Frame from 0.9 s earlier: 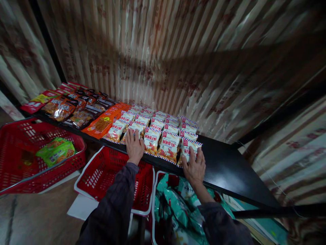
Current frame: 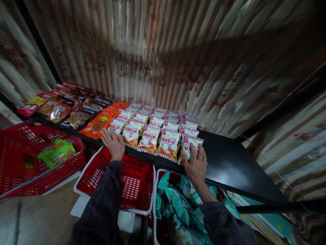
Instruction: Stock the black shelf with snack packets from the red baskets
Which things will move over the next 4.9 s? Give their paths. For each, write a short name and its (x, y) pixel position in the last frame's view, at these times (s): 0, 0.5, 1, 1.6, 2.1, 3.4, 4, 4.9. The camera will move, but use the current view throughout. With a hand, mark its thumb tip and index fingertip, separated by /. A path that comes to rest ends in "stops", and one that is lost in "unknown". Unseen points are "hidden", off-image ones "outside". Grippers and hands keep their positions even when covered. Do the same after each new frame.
teal and white snack packet: (188, 236) (188, 236) (188, 236) (188, 236) outside (190, 237) (193, 233) (193, 227)
left hand: (119, 135)/(111, 128) (121, 135)/(114, 128) (128, 139)/(122, 128) (182, 222)/(183, 206) outside/(185, 226) unknown
right hand: (184, 153)/(191, 144) (184, 153)/(191, 144) (184, 155)/(193, 145) (200, 204)/(199, 190) outside/(199, 227) (204, 240)/(196, 214) (210, 224)/(209, 213) outside/(204, 219)

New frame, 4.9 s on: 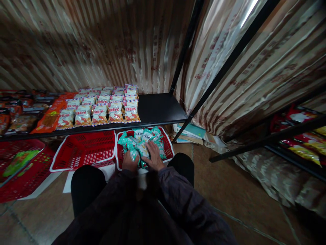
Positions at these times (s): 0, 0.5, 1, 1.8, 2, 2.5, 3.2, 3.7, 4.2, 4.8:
teal and white snack packet: hidden hidden hidden hidden hidden hidden (144, 146) (129, 145) (133, 144) (146, 137)
teal and white snack packet: (144, 152) (137, 152) (134, 155) (134, 155) (135, 155) hidden hidden hidden hidden hidden
left hand: (136, 155)/(131, 150) (131, 154)/(126, 149) (130, 155)/(127, 150) (127, 155)/(124, 148) (129, 155)/(125, 145) (131, 152)/(127, 143) (146, 158)/(145, 146) (124, 146)/(126, 140) (127, 138)/(130, 136) (141, 142)/(139, 139)
right hand: (143, 157)/(146, 144) (138, 159)/(136, 147) (136, 158)/(136, 148) (137, 155)/(138, 148) (141, 155)/(139, 148) (145, 148)/(143, 145) (150, 144)/(149, 142) (146, 141)/(146, 137) (135, 151)/(135, 136) (148, 134)/(145, 134)

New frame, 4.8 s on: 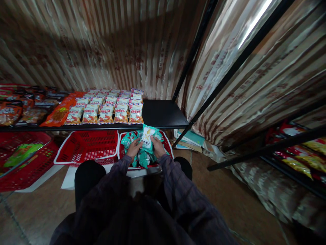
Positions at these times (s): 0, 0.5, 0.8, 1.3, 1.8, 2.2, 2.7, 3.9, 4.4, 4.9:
teal and white snack packet: (149, 138) (146, 141) (146, 141) (143, 145) (142, 146) (142, 145) (140, 143) (136, 141) (137, 141) (138, 140)
left hand: (144, 142)/(142, 140) (140, 143)/(138, 140) (138, 139)/(135, 136) (135, 138)/(133, 138) (132, 136)/(133, 136) (133, 140)/(131, 141) (130, 133)/(129, 138) (131, 135)/(129, 136) (132, 134)/(130, 136) (132, 136)/(128, 134)
right hand: (151, 135)/(148, 135) (158, 134)/(155, 134) (156, 136)/(154, 137) (153, 142)/(154, 142) (152, 145)/(154, 148) (153, 144)/(155, 147) (149, 147)/(152, 151) (144, 149)/(147, 152) (144, 149)/(146, 150) (145, 148)/(147, 147)

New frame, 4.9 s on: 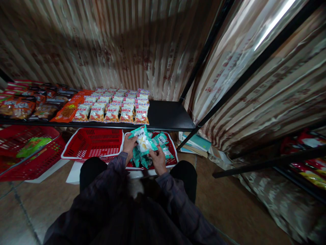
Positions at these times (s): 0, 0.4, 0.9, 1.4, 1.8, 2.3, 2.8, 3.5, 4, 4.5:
left hand: (137, 136)/(132, 134) (137, 134)/(138, 135) (139, 135)/(136, 136) (134, 133)/(132, 133) (132, 133)/(131, 133) (132, 133)/(131, 134) (141, 137)/(140, 136) (143, 139)/(142, 136) (142, 139)/(142, 138) (141, 139)/(140, 139)
right hand: (150, 149)/(152, 148) (150, 154)/(147, 154) (147, 156)/(143, 157) (150, 155)/(145, 152) (150, 149)/(151, 151) (148, 151)/(153, 154) (151, 150)/(154, 153) (152, 147)/(151, 144) stops

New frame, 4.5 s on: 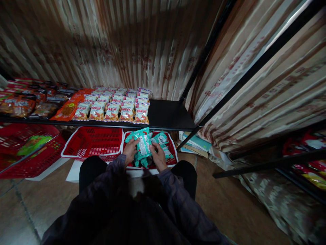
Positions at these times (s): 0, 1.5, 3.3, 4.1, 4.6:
teal and white snack packet: (144, 143) (152, 139) (156, 136) (165, 120) (165, 115)
left hand: (141, 139)/(140, 139) (143, 138)/(143, 137) (153, 138)/(150, 132) (162, 123)/(159, 123) (162, 120)/(159, 119)
right hand: (151, 146)/(151, 143) (153, 146)/(156, 139) (164, 128)/(162, 130) (171, 113)/(169, 115) (172, 111)/(169, 112)

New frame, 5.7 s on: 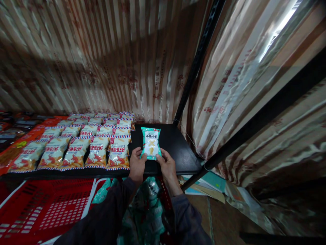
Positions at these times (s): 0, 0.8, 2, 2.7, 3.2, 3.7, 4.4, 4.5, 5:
teal and white snack packet: (151, 143) (146, 122) (143, 122) (141, 122) (139, 123) stops
teal and white snack packet: hidden hidden hidden hidden hidden (123, 224) (98, 230) (91, 236) (107, 212)
right hand: (157, 155)/(158, 149) (150, 130)/(152, 128) (148, 129)/(148, 126) (147, 130)/(147, 122) (146, 142)/(143, 138) (122, 235)/(127, 213) (111, 230)/(118, 210) (104, 235)/(111, 213) (103, 233)/(122, 206)

